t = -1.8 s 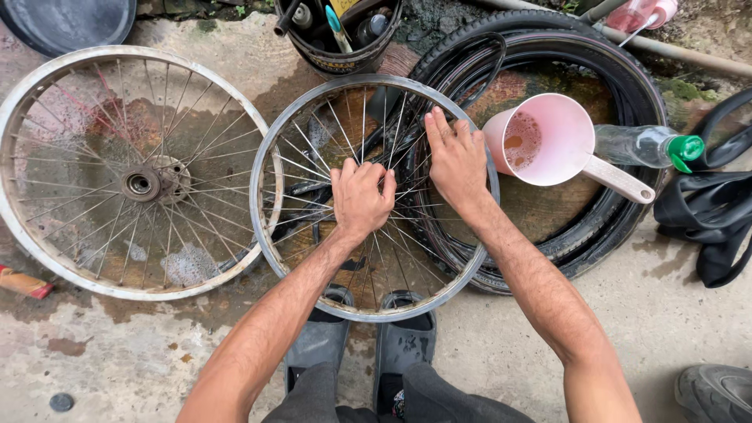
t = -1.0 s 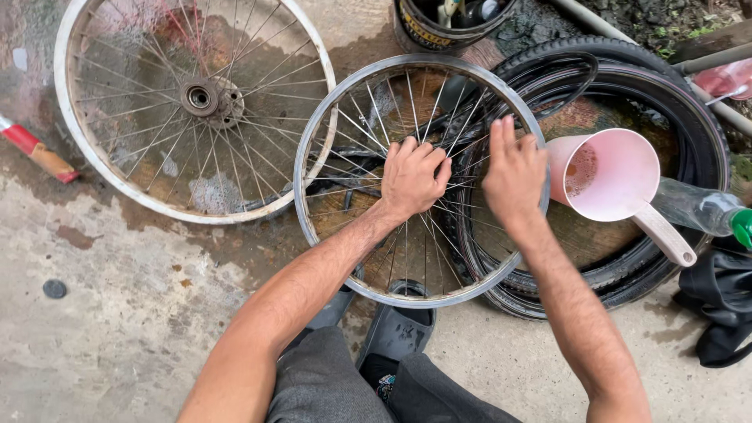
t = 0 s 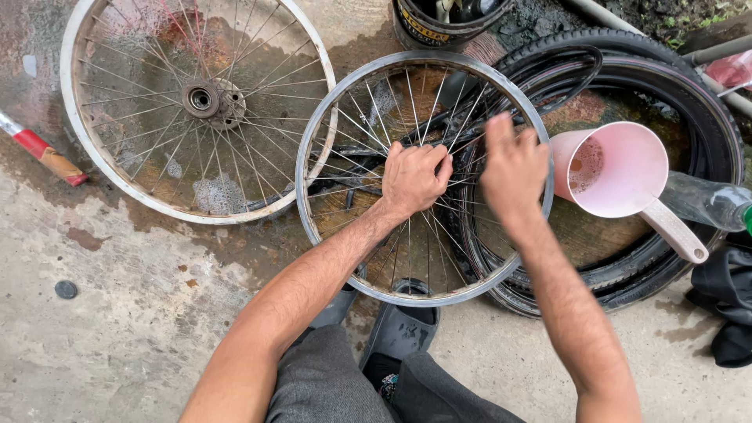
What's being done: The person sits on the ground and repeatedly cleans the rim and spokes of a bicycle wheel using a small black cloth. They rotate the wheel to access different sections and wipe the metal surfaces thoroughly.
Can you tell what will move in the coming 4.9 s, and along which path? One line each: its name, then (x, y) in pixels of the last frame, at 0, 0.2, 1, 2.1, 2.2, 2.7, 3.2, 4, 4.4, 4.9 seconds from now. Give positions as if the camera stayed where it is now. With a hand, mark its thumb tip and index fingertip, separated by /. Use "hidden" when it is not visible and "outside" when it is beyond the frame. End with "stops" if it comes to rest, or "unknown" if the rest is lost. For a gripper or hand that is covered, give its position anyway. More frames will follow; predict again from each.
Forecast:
small black scouring cloth: hidden hidden hidden hidden hidden hidden hidden hidden (454, 167) (466, 153)
left hand: (450, 158)/(438, 165) (452, 158)/(440, 165) (451, 158)/(442, 159) (444, 169)/(431, 172) stops
right hand: (499, 156)/(490, 125) (492, 157)/(488, 124) (492, 164)/(483, 134) (470, 175)/(469, 143) (473, 175)/(469, 144) (491, 172)/(488, 134) (488, 175)/(486, 138) (454, 174)/(473, 143) (454, 172)/(460, 157) (455, 163)/(460, 159)

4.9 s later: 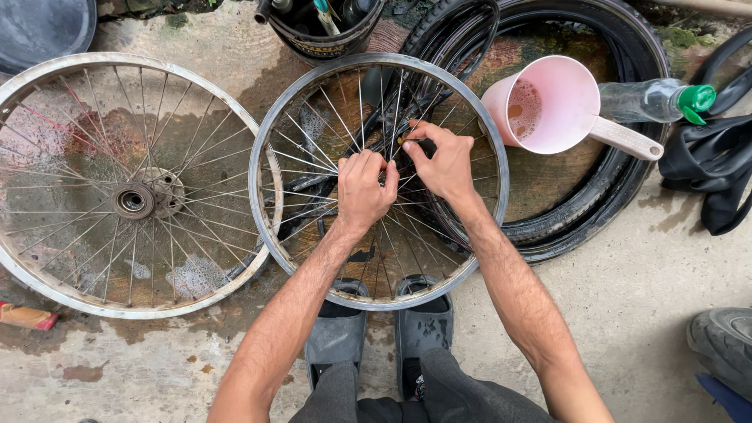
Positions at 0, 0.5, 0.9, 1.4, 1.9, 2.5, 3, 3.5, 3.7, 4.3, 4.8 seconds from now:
silver bicycle wheel with slim shiny hub: (378, 182) (379, 180) (379, 179) (381, 177) (381, 174) (381, 176) (383, 179) (387, 180) (387, 182) (389, 172) (402, 203)
small black scouring cloth: (410, 136) (398, 155) (425, 130) (410, 139) hidden hidden hidden hidden hidden (538, 85) (543, 128)
left hand: (393, 164)/(382, 173) (394, 162)/(382, 170) (393, 160)/(382, 170) (393, 157)/(382, 167) (392, 158)/(382, 168) (393, 157)/(381, 165) (394, 156)/(383, 165) (408, 120)/(395, 92) (433, 100)/(435, 46) (476, 89)/(438, 69) (475, 90)/(405, 65)
right hand: (404, 150)/(408, 144) (401, 148)/(404, 145) (419, 133)/(423, 128) (413, 120)/(413, 120) (427, 100)/(429, 102) (408, 127)/(405, 127) (420, 115)/(420, 117) (551, 99)/(559, 91) (519, 116)/(513, 108) (546, 93)/(532, 87) (534, 139)/(511, 115)

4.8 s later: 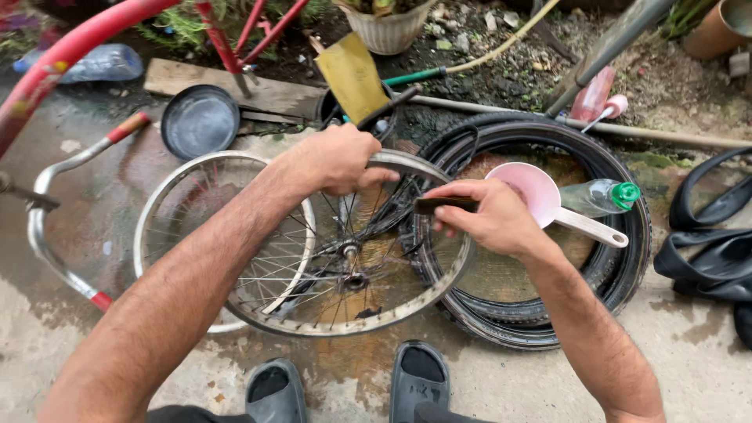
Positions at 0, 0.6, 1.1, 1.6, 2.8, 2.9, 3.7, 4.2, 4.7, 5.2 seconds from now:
silver bicycle wheel with slim shiny hub: (350, 244) (323, 255) (306, 233) (299, 235) (287, 241) stops
small black scouring cloth: (444, 206) (343, 184) (323, 173) (320, 200) (318, 207) (321, 229) (320, 186) (315, 182) (314, 189) (320, 194)
left hand: (396, 180)/(363, 168) (333, 154)/(313, 170) (304, 150)/(293, 168) (299, 154)/(285, 172) (292, 155)/(282, 176) (291, 154)/(282, 174) (275, 154)/(288, 181) stops
right hand: (438, 211)/(424, 197) (350, 194)/(335, 168) (325, 188)/(317, 163) (322, 204)/(318, 182) (333, 218)/(320, 198) (337, 230)/(324, 213) (320, 194)/(315, 170) (318, 195)/(308, 180) (318, 199)/(317, 174) (330, 206)/(321, 189)

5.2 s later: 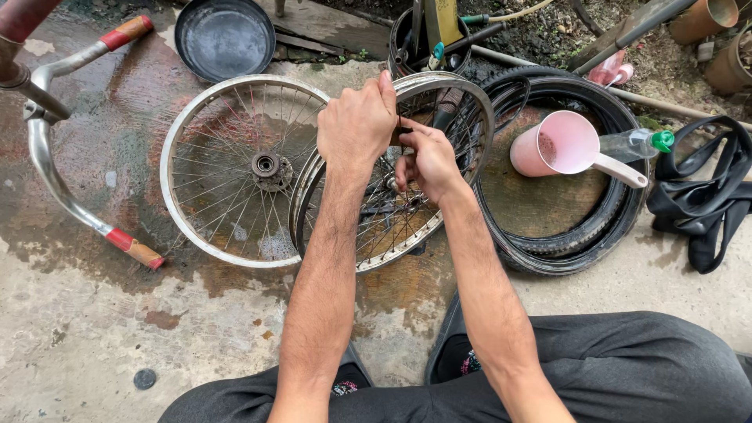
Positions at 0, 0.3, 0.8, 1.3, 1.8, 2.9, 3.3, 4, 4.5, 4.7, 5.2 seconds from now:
silver bicycle wheel with slim shiny hub: (392, 173) (393, 174) (391, 172) (394, 174) (393, 170) (402, 169) (405, 165) (413, 160) (406, 165) (399, 174) (402, 173)
small black scouring cloth: (401, 133) (408, 117) (402, 126) (409, 114) (395, 118) (392, 130) (404, 114) (432, 128) (430, 153) (407, 139) (399, 133)
left hand: (386, 76)/(376, 108) (386, 76)/(375, 106) (385, 72)/(376, 104) (386, 73)/(378, 103) (375, 70)/(369, 101) (388, 76)/(380, 100) (392, 75)/(383, 98) (396, 64)/(385, 92) (412, 100)/(387, 107) (409, 78)/(390, 115) (406, 69)/(385, 104)
right hand: (415, 145)/(398, 128) (415, 137)/(405, 115) (414, 125)/(401, 102) (413, 123)/(392, 109) (407, 130)/(388, 113) (409, 134)/(389, 123) (417, 119)/(394, 113) (447, 120)/(438, 109) (425, 136)/(423, 120) (406, 116)/(415, 107) (403, 107)/(419, 114)

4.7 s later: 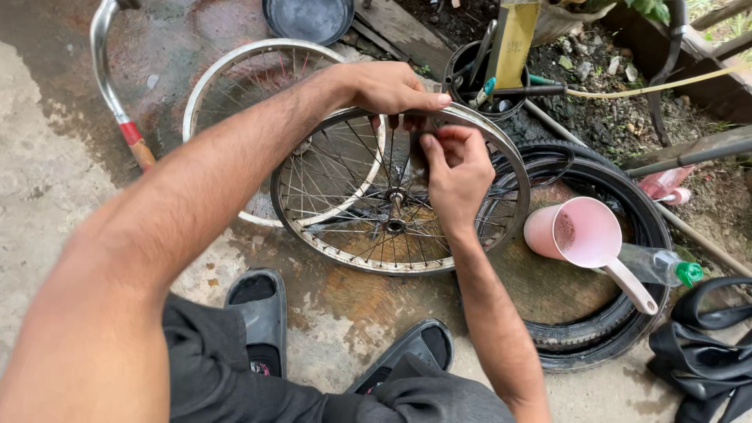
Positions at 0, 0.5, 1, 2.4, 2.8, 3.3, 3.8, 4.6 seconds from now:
small black scouring cloth: (419, 157) (413, 148) (415, 156) (407, 164) (404, 168) (410, 160) (413, 143) (409, 165)
left hand: (446, 101)/(416, 130) (448, 93)/(417, 118) (445, 94)/(418, 113) (443, 89)/(413, 112) (439, 87)/(416, 109) (440, 84)/(413, 109) (447, 87)/(422, 105) (446, 84)/(418, 106)
right hand: (427, 135)/(440, 131) (427, 125)/(440, 138) (425, 128)/(437, 140) (418, 134)/(430, 145) (411, 140)/(423, 149) (411, 152)/(415, 160) (420, 147)/(423, 153) (407, 165)/(410, 170)

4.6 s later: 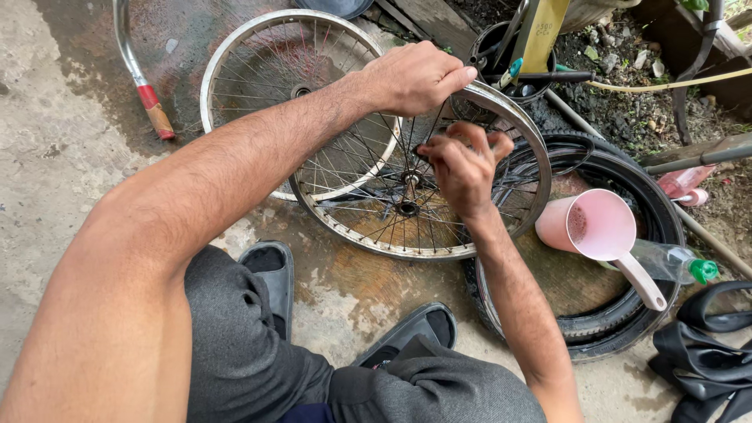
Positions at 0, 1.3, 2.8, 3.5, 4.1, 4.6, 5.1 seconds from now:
small black scouring cloth: (423, 152) (425, 156) (433, 145) (442, 145) (435, 146) stops
left hand: (469, 69)/(438, 92) (470, 73)/(437, 95) (475, 78)/(442, 103) (480, 86)/(450, 105) (480, 86)/(451, 107) (482, 88)/(452, 107) (490, 80)/(454, 102)
right hand: (421, 152)/(424, 157) (428, 142)/(432, 149) (435, 121)/(453, 130) (458, 120)/(468, 131) (456, 121)/(467, 137) (456, 124)/(465, 140) (450, 126)/(463, 140)

